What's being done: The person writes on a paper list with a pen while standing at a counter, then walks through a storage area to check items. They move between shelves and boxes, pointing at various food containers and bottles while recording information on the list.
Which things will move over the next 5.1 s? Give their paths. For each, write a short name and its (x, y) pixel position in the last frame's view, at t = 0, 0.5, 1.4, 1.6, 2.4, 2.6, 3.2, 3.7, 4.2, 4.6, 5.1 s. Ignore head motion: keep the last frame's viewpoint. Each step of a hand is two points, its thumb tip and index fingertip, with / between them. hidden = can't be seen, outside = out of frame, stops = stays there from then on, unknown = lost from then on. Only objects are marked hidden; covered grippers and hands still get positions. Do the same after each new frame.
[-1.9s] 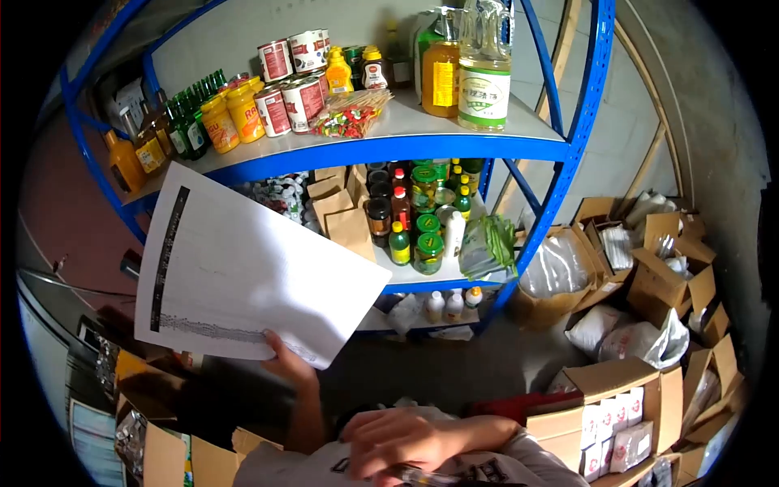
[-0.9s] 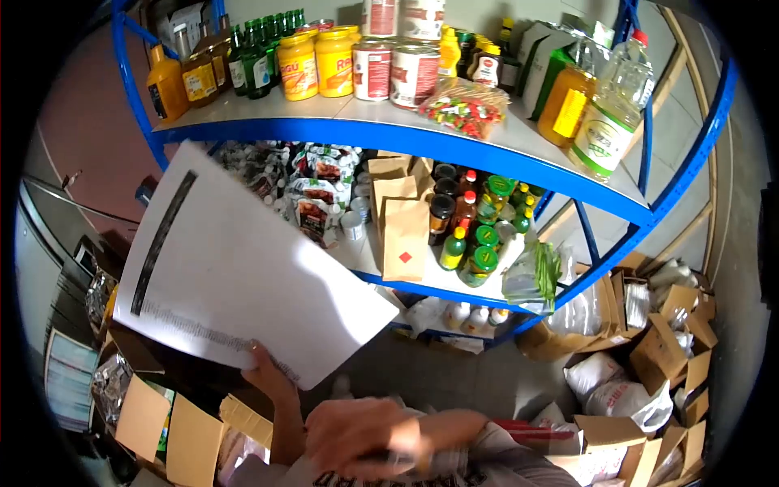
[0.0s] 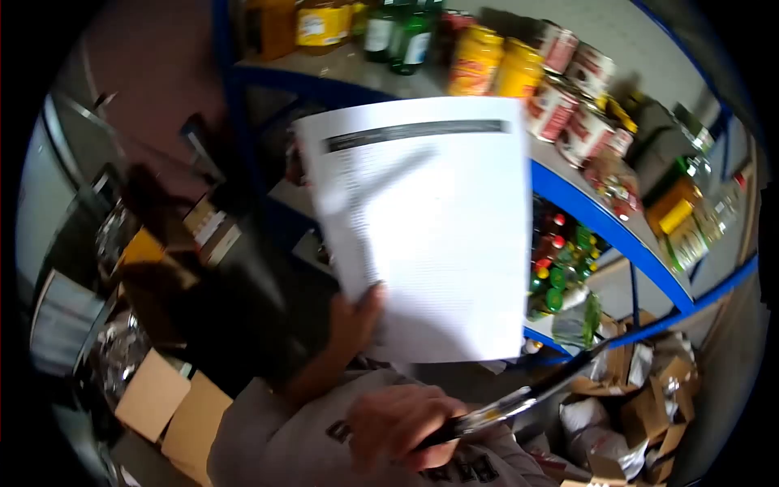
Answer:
printed paper list: (426, 231) (488, 249) (495, 236) (503, 237) (513, 241) (512, 240) (515, 245) (514, 247) (511, 249) (510, 247) (503, 236)
black and silver pen: (505, 405) (401, 438) (449, 399) (438, 383) (461, 392) (436, 413) (470, 409) (344, 354) (403, 319) (419, 323) (405, 342)
left hand: (378, 290)/(378, 298) (412, 296)/(415, 291) (426, 294)/(428, 289) (435, 294)/(437, 289) (446, 294)/(448, 287) (444, 294)/(446, 287) (445, 301)/(447, 292) (445, 300)/(446, 290) (440, 304)/(440, 294) (441, 299)/(442, 285) (436, 289)/(437, 278)
right hand: (419, 464)/(389, 453) (314, 430)/(295, 402) (343, 428)/(311, 425) (379, 443)/(330, 432) (392, 442)/(346, 438) (383, 442)/(341, 443) (407, 431)/(351, 421) (366, 379)/(347, 335) (415, 335)/(371, 321) (442, 341)/(376, 342) (417, 356)/(375, 345)

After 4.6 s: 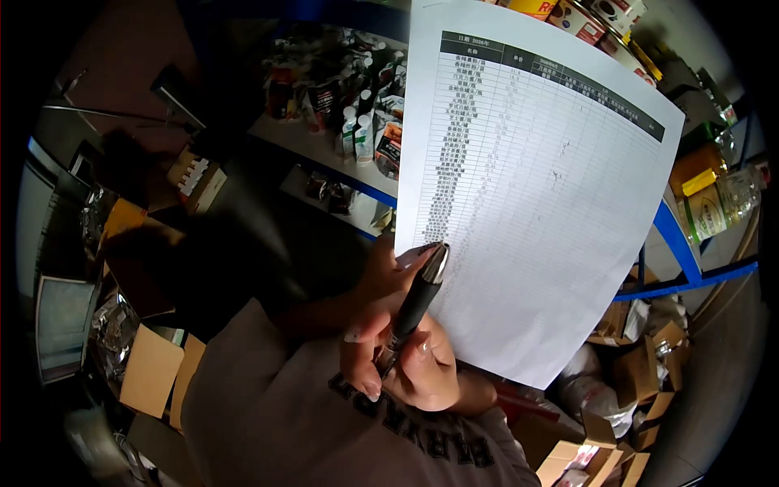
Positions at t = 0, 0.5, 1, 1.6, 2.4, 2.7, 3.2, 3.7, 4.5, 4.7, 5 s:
printed paper list: (531, 190) (523, 174) (454, 153) (526, 142) (548, 173) (543, 176) (572, 173) (567, 171) (554, 174) stops
black and silver pen: (408, 314) (387, 344) (568, 325) hidden hidden hidden (717, 302) (719, 307) (714, 298) (715, 297) hidden
left hand: (440, 254)/(441, 234) (434, 240)/(434, 224) (380, 222)/(389, 211) (535, 222)/(512, 187) (567, 243)/(541, 220) (558, 247)/(539, 227) (586, 241)/(560, 215) (581, 237)/(558, 213) (571, 244)/(543, 224) stops
right hand: (442, 344)/(346, 340) (404, 368)/(343, 350) (591, 341)/(537, 360) (704, 342)/(698, 335) (713, 324)/(716, 315) (713, 328)/(718, 318) (716, 313)/(717, 319) (716, 315)/(719, 317) (717, 314)/(720, 315) (718, 313)/(720, 316) (714, 322)/(715, 321)

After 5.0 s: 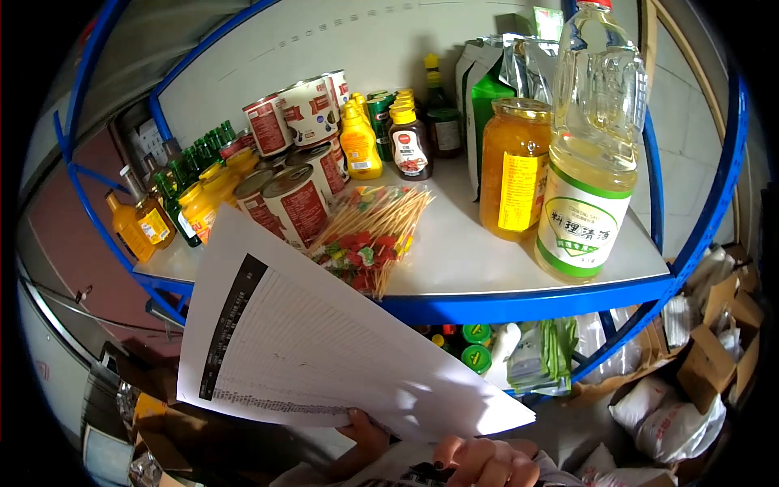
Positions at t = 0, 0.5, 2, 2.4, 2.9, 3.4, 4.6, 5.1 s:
printed paper list: (314, 348) (322, 347) (335, 341) (306, 348) (270, 357) (233, 371) (197, 397) (215, 384)
left hand: (357, 405)/(334, 392) (359, 410)/(334, 401) (354, 413)/(333, 403) (317, 409)/(300, 399) (268, 412)/(259, 402) (222, 414)/(220, 405) (194, 422)/(197, 421) (197, 398)/(200, 400)
right hand: outside outside outside outside outside/(193, 477) (142, 461)/(130, 450) (119, 414)/(119, 409) (129, 385)/(129, 380)

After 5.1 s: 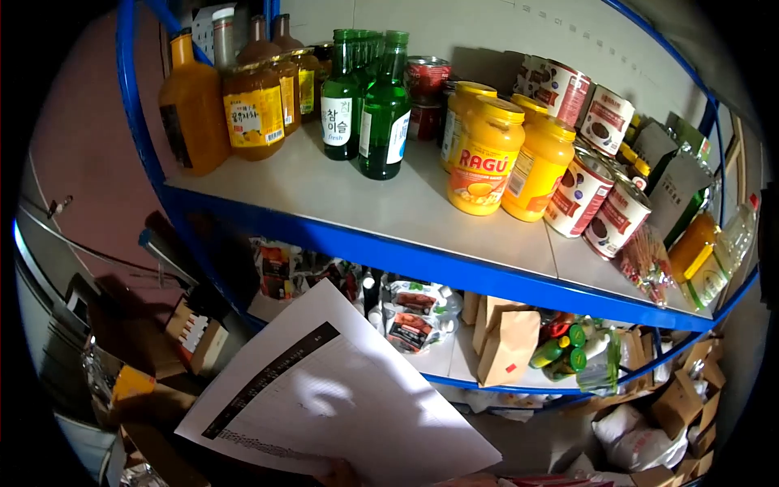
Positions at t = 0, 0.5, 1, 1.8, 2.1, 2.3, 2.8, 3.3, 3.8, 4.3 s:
printed paper list: (338, 402) (347, 394) (307, 388) (287, 264) (333, 167) (336, 171) (326, 181) (318, 179) (317, 183) (317, 185)
left hand: (313, 431)/(297, 425) (306, 423)/(292, 418) (309, 443)/(295, 435) (319, 327)/(307, 319) (291, 247)/(280, 247) (292, 245)/(285, 249) (292, 256)/(287, 266) (300, 252)/(289, 263) (298, 254)/(286, 267) (299, 258)/(290, 270)
right hand: outside outside (546, 486)/(521, 476) (461, 53)/(477, 59) (419, 62)/(443, 62) (410, 72)/(429, 72) (420, 70)/(433, 62) (410, 74)/(424, 64) stops

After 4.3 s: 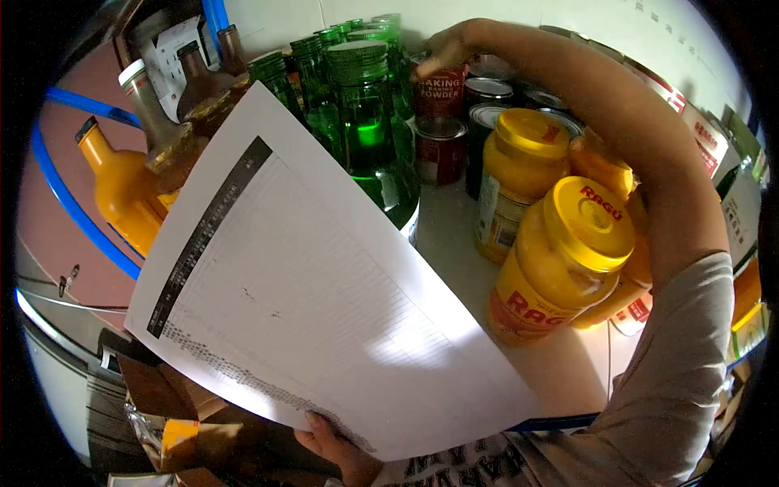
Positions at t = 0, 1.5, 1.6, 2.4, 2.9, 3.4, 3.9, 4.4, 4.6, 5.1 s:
printed paper list: (307, 292) outside outside outside outside (162, 467) (141, 415) (145, 343) (153, 329) (152, 298)
black and silver pen: hidden hidden hidden hidden hidden outside (174, 400) (148, 355) (132, 334) (124, 316)
red baking powder can: (439, 89) (438, 106) (438, 106) (438, 106) (438, 106) hidden hidden hidden hidden hidden
left hand: (303, 413)/(298, 407) outside outside outside outside outside (174, 472)/(178, 463) (162, 398)/(164, 387) (165, 376)/(174, 366) (168, 341)/(179, 332)

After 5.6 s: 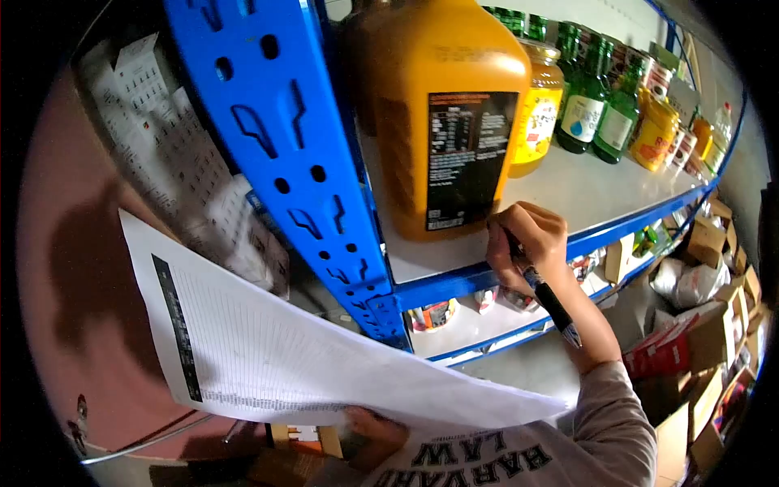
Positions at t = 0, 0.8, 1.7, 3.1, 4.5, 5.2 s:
printed paper list: (286, 353) (281, 318) (211, 320) (627, 446) (699, 347) (704, 299)
black and silver pen: (536, 284) (306, 388) (298, 369) (651, 476) (720, 363) (730, 303)
left hand: (372, 394)/(365, 375) (282, 392)/(285, 386) (239, 336)/(252, 338) (575, 439)/(582, 418) unknown
right hand: (504, 236)/(504, 232) (301, 372)/(301, 334) (300, 372)/(310, 328) (641, 465)/(640, 461) (711, 355)/(706, 354) (719, 315)/(715, 314)

